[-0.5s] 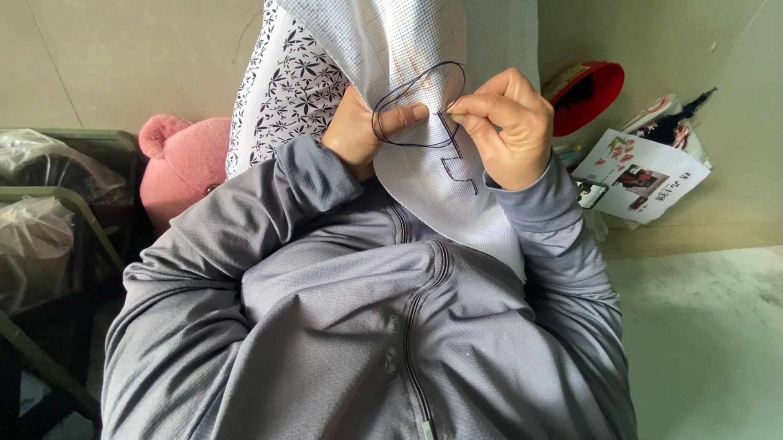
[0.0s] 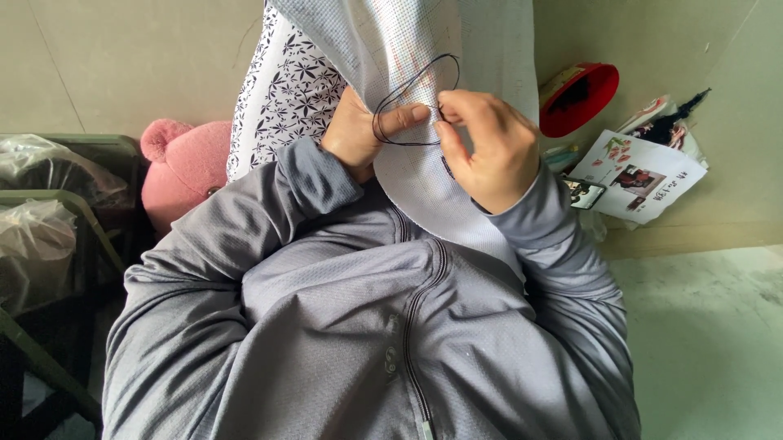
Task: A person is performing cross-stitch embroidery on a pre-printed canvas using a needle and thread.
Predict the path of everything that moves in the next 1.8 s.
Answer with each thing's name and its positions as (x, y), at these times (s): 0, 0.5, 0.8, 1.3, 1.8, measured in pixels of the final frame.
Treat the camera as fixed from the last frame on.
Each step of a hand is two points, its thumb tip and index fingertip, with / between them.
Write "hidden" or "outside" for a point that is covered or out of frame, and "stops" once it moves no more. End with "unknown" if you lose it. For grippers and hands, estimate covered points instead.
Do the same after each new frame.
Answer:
white pre-printed cross-stitch canvas: (434, 110) (436, 110) (445, 109) (446, 106) (462, 108)
needle with dark blue thread: (438, 108) (456, 102) (525, 75) hidden hidden
left hand: (422, 118)/(420, 86) (418, 113)/(415, 91) (418, 114)/(414, 87) (422, 115)/(413, 85) (430, 108)/(428, 72)
right hand: (444, 121)/(447, 95) (490, 90)/(488, 78) (737, 13)/(698, 10) unknown

